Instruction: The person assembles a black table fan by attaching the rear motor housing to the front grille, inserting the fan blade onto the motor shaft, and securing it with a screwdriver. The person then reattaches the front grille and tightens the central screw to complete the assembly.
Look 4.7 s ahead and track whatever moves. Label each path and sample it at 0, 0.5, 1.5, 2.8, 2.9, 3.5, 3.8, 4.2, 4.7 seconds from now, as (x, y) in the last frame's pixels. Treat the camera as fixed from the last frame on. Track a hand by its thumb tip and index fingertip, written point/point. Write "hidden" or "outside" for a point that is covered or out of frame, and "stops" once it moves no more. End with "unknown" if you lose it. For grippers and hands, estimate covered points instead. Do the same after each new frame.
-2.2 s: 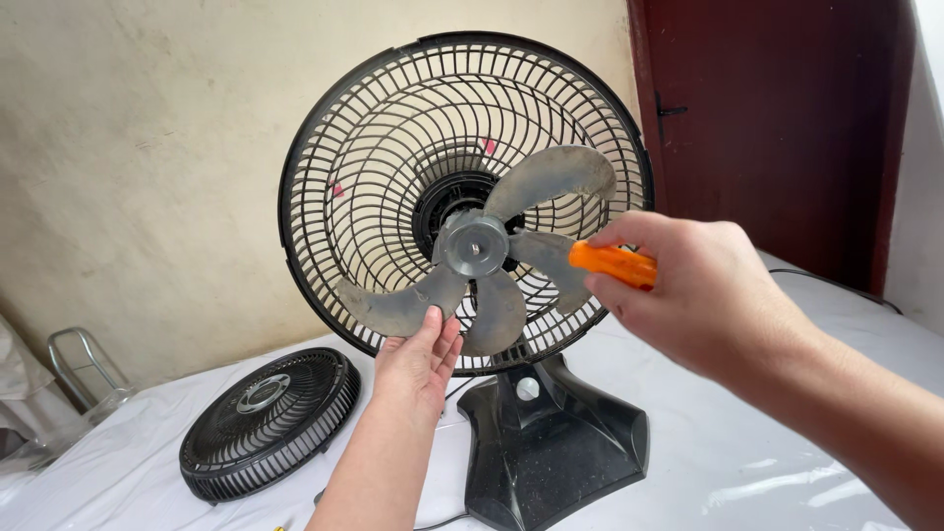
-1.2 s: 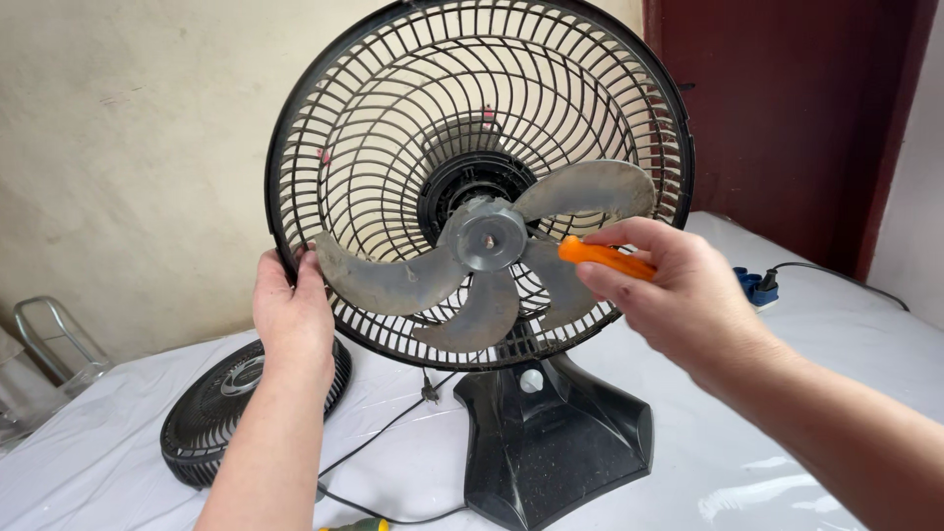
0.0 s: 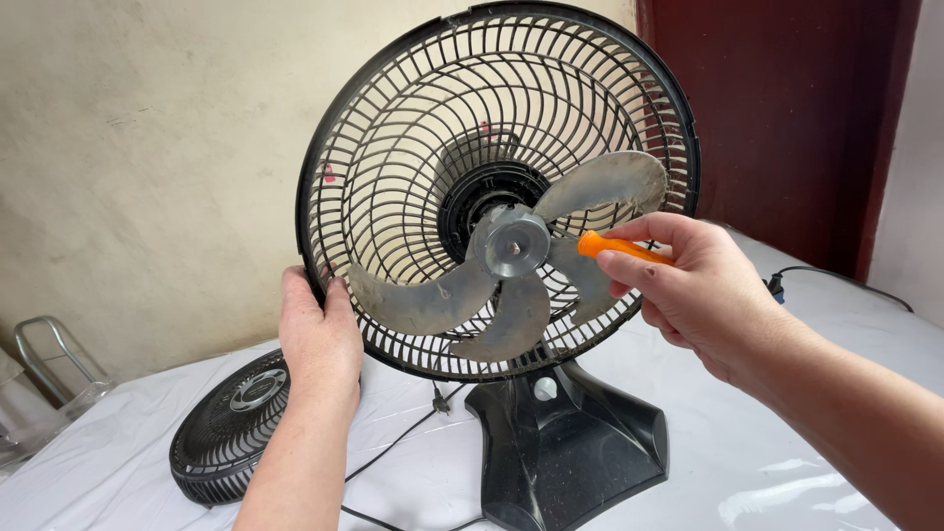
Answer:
orange-handled screwdriver: (600, 246) (596, 245) (602, 237) (590, 227) (587, 227) (594, 231) (583, 232) (577, 237) (583, 199)
black table fan: (497, 214) (501, 212) (499, 208) (486, 206) (486, 203) (479, 208) (481, 205) (473, 213) (477, 216)
left hand: (335, 280)/(330, 278) (341, 283)/(335, 279) (370, 329)/(363, 258) (370, 334)/(362, 248) (373, 326)/(365, 250) (378, 321)/(364, 254) (373, 341)/(367, 262) (378, 322)/(362, 255) (384, 300)/(361, 254)
right hand: (597, 253)/(599, 248) (604, 239)/(603, 257) (601, 235)/(603, 246) (587, 238)/(603, 235) (597, 242)/(624, 239) (601, 209)/(593, 241) (582, 229)/(582, 240) (606, 253)/(591, 227) (584, 225)/(586, 192)

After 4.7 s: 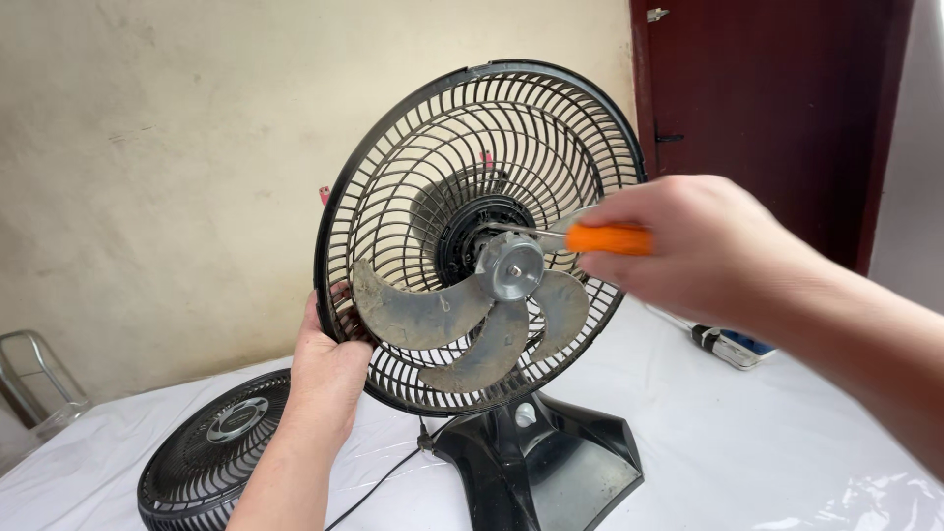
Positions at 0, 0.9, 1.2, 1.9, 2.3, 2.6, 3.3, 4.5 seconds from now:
orange-handled screwdriver: (586, 239) hidden hidden (480, 320) (481, 325) (479, 315) (481, 314) (509, 325)
left hand: (384, 326)/(362, 279) (375, 350)/(366, 286) (371, 347)/(368, 285) (372, 346)/(364, 287) (367, 347)/(357, 289) (366, 348)/(358, 290) (365, 354)/(358, 291) (369, 337)/(366, 281)
right hand: (587, 265)/(587, 232) (490, 288)/(502, 291) (483, 315)/(501, 325) (474, 321)/(471, 325) (474, 326)/(472, 325) (473, 319)/(472, 321) (489, 331)/(498, 332) (517, 321)/(492, 337)

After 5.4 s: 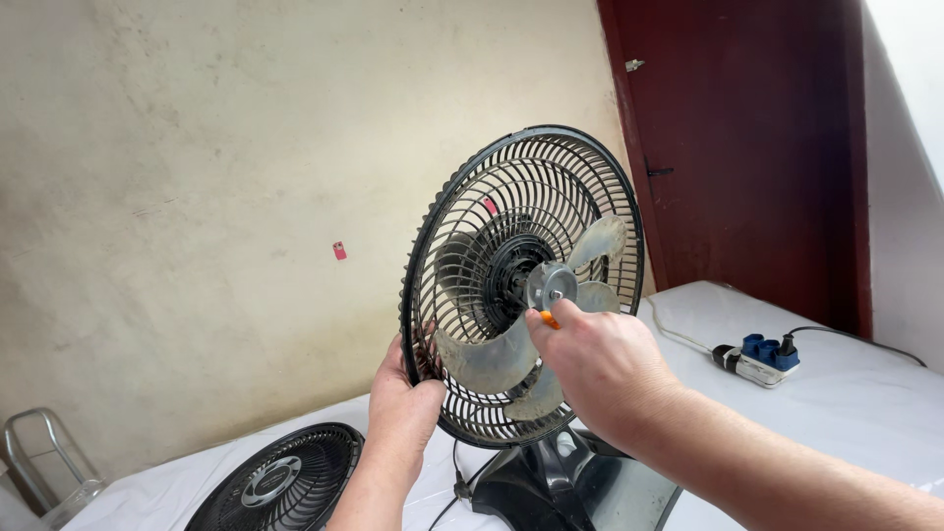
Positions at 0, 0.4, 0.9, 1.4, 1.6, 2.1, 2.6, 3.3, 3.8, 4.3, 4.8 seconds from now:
orange-handled screwdriver: (547, 317) (549, 324) (625, 432) (661, 293) (637, 229) (591, 239) (552, 249) (551, 253) (568, 244) (610, 243) (618, 231)
black table fan: (524, 292) (530, 295) (525, 288) (542, 281) (542, 281) (542, 281) (542, 281) (542, 281) (534, 282) (525, 285) (512, 287)
grey fan blade: (553, 291) (553, 291) (553, 291) (553, 291) (553, 291) (545, 309) (536, 309) (571, 295) stops
left hand: (440, 385)/(440, 329) (438, 386)/(438, 331) (411, 376)/(412, 333) (410, 359)/(344, 330) (502, 321)/(479, 285) (543, 343)/(516, 283) (522, 346)/(504, 285) (477, 277)/(458, 233) (401, 237)/(398, 238) (384, 238)/(382, 229) (371, 239)/(369, 244)
right hand: (575, 358)/(534, 303) (577, 378)/(539, 326) (619, 467)/(630, 443) (671, 298)/(698, 298) (634, 244)/(649, 224) (594, 255)/(592, 231) (555, 271)/(552, 244) (558, 274)/(543, 251) (577, 259)/(566, 242) (617, 263)/(613, 248) (614, 257)/(599, 237)

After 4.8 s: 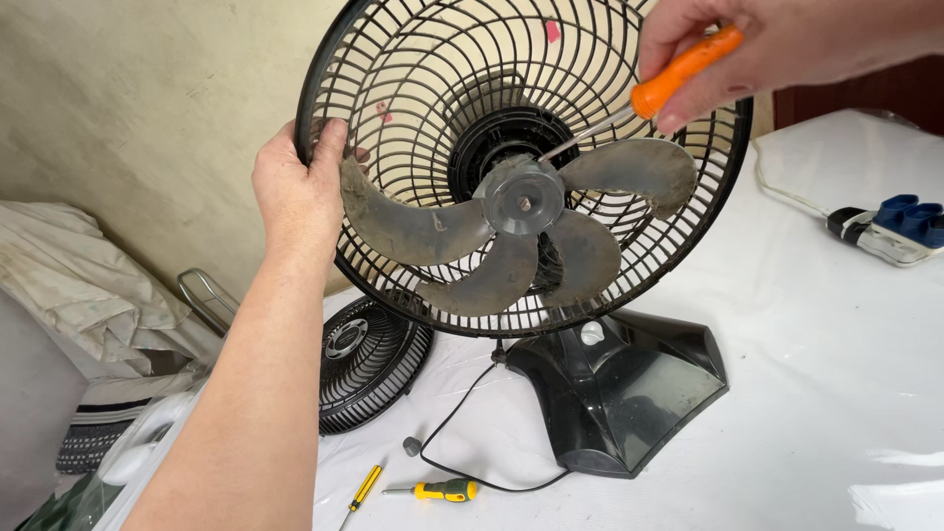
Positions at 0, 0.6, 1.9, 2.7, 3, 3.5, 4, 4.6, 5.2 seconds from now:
orange-handled screwdriver: (651, 96) (595, 94) (628, 227) (637, 232) (648, 216) (650, 210) (698, 61) (632, 95) (613, 176)
grey fan blade: (525, 202) (525, 202) (538, 177) (524, 185) (519, 194) (522, 215) (550, 212) (536, 212) (509, 219)
left hand: (339, 126)/(344, 131) (351, 128)/(353, 134) (523, 194)/(481, 105) (517, 199)/(465, 102) (509, 211)/(431, 148) (485, 208)/(445, 214) (435, 197)/(391, 170) (437, 267)/(409, 287) (562, 172)/(550, 220)
right hand: (635, 137)/(625, 106) (594, 123)/(580, 87) (621, 250)/(635, 221) (617, 254)/(642, 235) (616, 241)/(651, 221) (632, 253)/(656, 217) (670, 122)/(711, 111) (627, 134)/(637, 94) (627, 211)/(642, 193)

